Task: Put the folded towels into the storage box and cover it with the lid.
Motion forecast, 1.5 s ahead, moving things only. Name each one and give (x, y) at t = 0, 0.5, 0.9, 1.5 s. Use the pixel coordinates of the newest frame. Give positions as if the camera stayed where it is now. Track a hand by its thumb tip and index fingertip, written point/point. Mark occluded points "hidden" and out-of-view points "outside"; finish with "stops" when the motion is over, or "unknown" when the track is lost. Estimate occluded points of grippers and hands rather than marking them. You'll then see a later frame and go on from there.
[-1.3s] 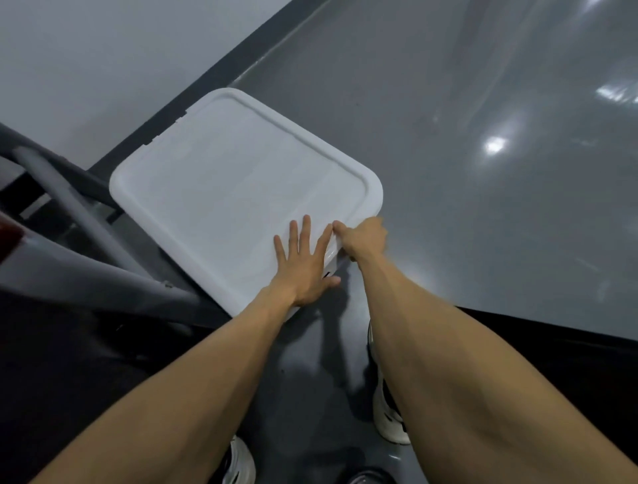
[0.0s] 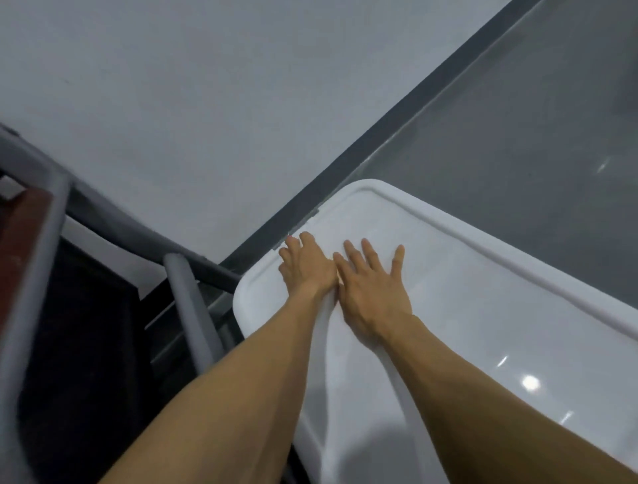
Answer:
white plastic box lid: (429, 344) (406, 327) (410, 328) (429, 362)
left hand: (321, 255)/(309, 239) (305, 223)/(291, 245) (303, 225)/(291, 237) (352, 310)/(327, 286)
right hand: (334, 287)/(335, 247) (329, 262)/(331, 235) (330, 264)/(331, 235) (376, 316)/(374, 279)

